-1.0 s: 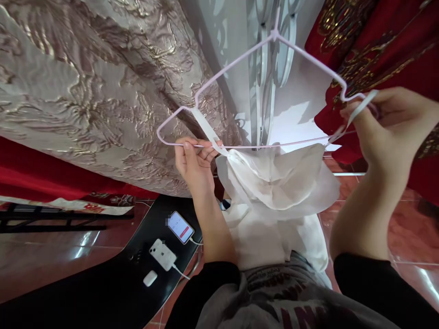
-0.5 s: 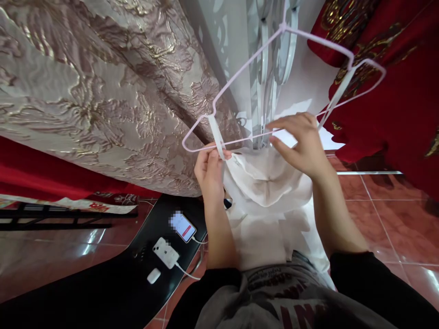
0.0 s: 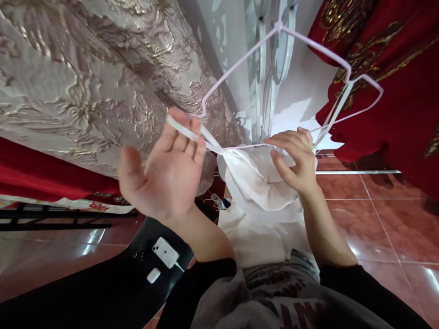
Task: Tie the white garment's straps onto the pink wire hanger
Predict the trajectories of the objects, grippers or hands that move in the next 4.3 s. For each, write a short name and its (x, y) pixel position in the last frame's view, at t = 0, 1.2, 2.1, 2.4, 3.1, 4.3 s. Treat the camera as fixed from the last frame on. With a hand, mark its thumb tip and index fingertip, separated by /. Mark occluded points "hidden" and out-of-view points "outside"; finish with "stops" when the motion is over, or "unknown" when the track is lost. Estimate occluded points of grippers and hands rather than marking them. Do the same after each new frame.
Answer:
pink wire hanger: (280, 93) (269, 97) (279, 91) (273, 93) (268, 95) (272, 93)
white strappy garment: (264, 201) (265, 203) (263, 201) (254, 199) (259, 201) (258, 201)
left hand: (132, 139)/(178, 122) (201, 147)/(209, 153) (196, 159)/(183, 143) (165, 137)/(152, 128) (186, 145)/(199, 146) (189, 152)/(208, 154)
right hand: (273, 153)/(263, 146) (320, 141)/(311, 148) (288, 142)/(280, 142) (280, 147)/(274, 143) (275, 157)/(274, 141) (264, 147)/(257, 140)

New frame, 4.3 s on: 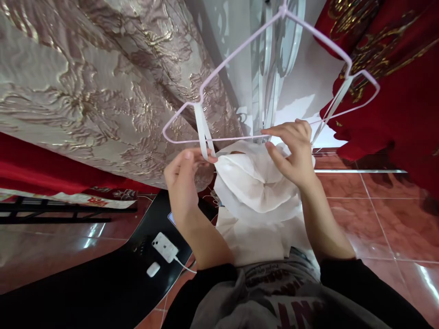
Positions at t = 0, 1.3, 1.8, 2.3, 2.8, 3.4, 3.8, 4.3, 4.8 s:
pink wire hanger: (276, 87) (278, 89) (283, 85) (283, 88) (278, 89) (279, 88) (285, 89) (277, 86) (272, 85)
white strappy garment: (259, 199) (269, 200) (271, 200) (255, 201) (254, 202) (271, 200) (274, 201) (262, 201) (255, 196)
left hand: (189, 147)/(208, 150) (214, 141)/(221, 147) (219, 140)/(225, 146) (164, 156)/(157, 145) (198, 115)/(198, 114) (189, 140)/(201, 149) (192, 139)/(205, 148) (211, 148)/(220, 153) (168, 141)/(161, 126)
right hand: (266, 143)/(259, 136) (331, 108)/(328, 108) (358, 145)/(351, 137) (285, 141)/(269, 134) (278, 144)/(270, 126) (360, 129)/(412, 105) (374, 89)/(395, 50) (262, 147)/(255, 139) (264, 149)/(256, 138)

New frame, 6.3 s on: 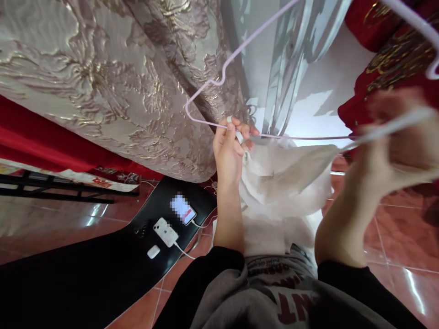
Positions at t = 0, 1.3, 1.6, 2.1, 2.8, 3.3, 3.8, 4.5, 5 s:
pink wire hanger: (316, 73) (298, 74) (306, 75) (328, 73) (312, 72) (308, 72) (311, 72) (328, 66) (316, 70)
white strappy garment: (281, 196) (268, 192) (277, 195) (281, 196) (274, 193) (280, 194) (287, 191) (276, 194) (273, 196)
left hand: (233, 117)/(236, 126) (188, 111)/(195, 110) (208, 118)/(216, 129) (213, 118)/(223, 130) (134, 99)/(172, 86) (222, 117)/(230, 133) (221, 115)/(227, 134) (202, 141)/(192, 129) (203, 92)/(218, 97)
right hand: (327, 124)/(320, 113) (299, 135)/(295, 110) (387, 142)/(434, 111) (421, 95)/(413, 56) (286, 142)/(277, 132) (344, 129)/(369, 101) outside (311, 131)/(303, 126) (302, 138)/(296, 130)

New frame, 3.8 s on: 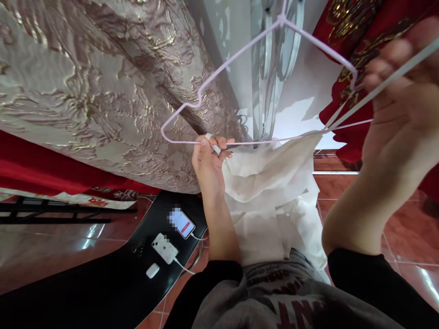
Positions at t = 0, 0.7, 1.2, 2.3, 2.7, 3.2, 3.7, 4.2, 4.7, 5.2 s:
pink wire hanger: (280, 90) (294, 83) (285, 88) (284, 90) (287, 86) (282, 83) (277, 88) (276, 91) (285, 91) (282, 89)
white strappy garment: (271, 197) (264, 200) (260, 203) (271, 201) (269, 198) (263, 197) (261, 201) (269, 200) (273, 202) (260, 200)
left hand: (205, 131)/(214, 147) (192, 155)/(182, 146) (187, 113)/(200, 117) (190, 136)/(202, 146) (199, 136)/(209, 144) (184, 136)/(219, 128) (195, 140)/(205, 139) (209, 132)/(214, 146) (212, 135)/(216, 147) (177, 152)/(168, 143)
right hand: (384, 87)/(412, 48) (291, 139)/(282, 134) (282, 145)/(276, 139) unknown

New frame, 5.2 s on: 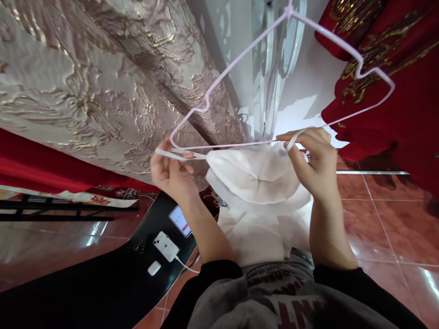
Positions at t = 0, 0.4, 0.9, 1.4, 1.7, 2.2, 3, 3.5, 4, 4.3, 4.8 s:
pink wire hanger: (285, 86) (285, 84) (283, 86) (292, 85) (281, 80) (279, 85) (276, 88) (282, 84) (285, 86) (283, 85) (282, 84)
white strappy garment: (261, 199) (260, 201) (266, 202) (271, 202) (265, 199) (260, 198) (267, 200) (271, 198) (256, 199) (256, 199) (267, 198)
left hand: (178, 150)/(169, 141) (196, 109)/(196, 108) (191, 136)/(205, 148) (194, 134)/(208, 145) (208, 141)/(220, 150) (132, 140)/(141, 118) (210, 136)/(216, 143) (215, 139)/(222, 143) (170, 153)/(157, 141) (198, 116)/(203, 106) (200, 135)/(209, 142)
right hand: (286, 142)/(275, 144) (280, 149)/(272, 146) (315, 142)/(333, 122) unknown

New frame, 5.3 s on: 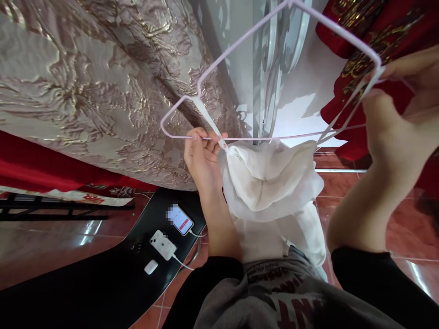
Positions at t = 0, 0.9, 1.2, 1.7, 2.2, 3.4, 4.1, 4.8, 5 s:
pink wire hanger: (288, 80) (293, 78) (284, 83) (286, 82) (301, 77) (286, 81) (293, 76) (286, 77) (270, 80)
white strappy garment: (271, 197) (261, 196) (262, 199) (267, 199) (274, 199) (266, 199) (271, 198) (263, 196) (264, 198)
left hand: (195, 127)/(203, 139) (143, 141)/(151, 123) (202, 139)/(209, 137) (204, 135)/(211, 138) (212, 137)/(215, 139) (186, 136)/(198, 147) (207, 138)/(210, 139) (155, 142)/(143, 123) (206, 135)/(212, 133)
right hand: (364, 93)/(361, 76) (275, 152)/(265, 152) (272, 164)/(262, 161) (351, 106)/(356, 86) (366, 104)/(327, 115) (355, 139)/(376, 124) (372, 103)/(355, 84) (277, 150)/(268, 135) (276, 161)/(270, 140)

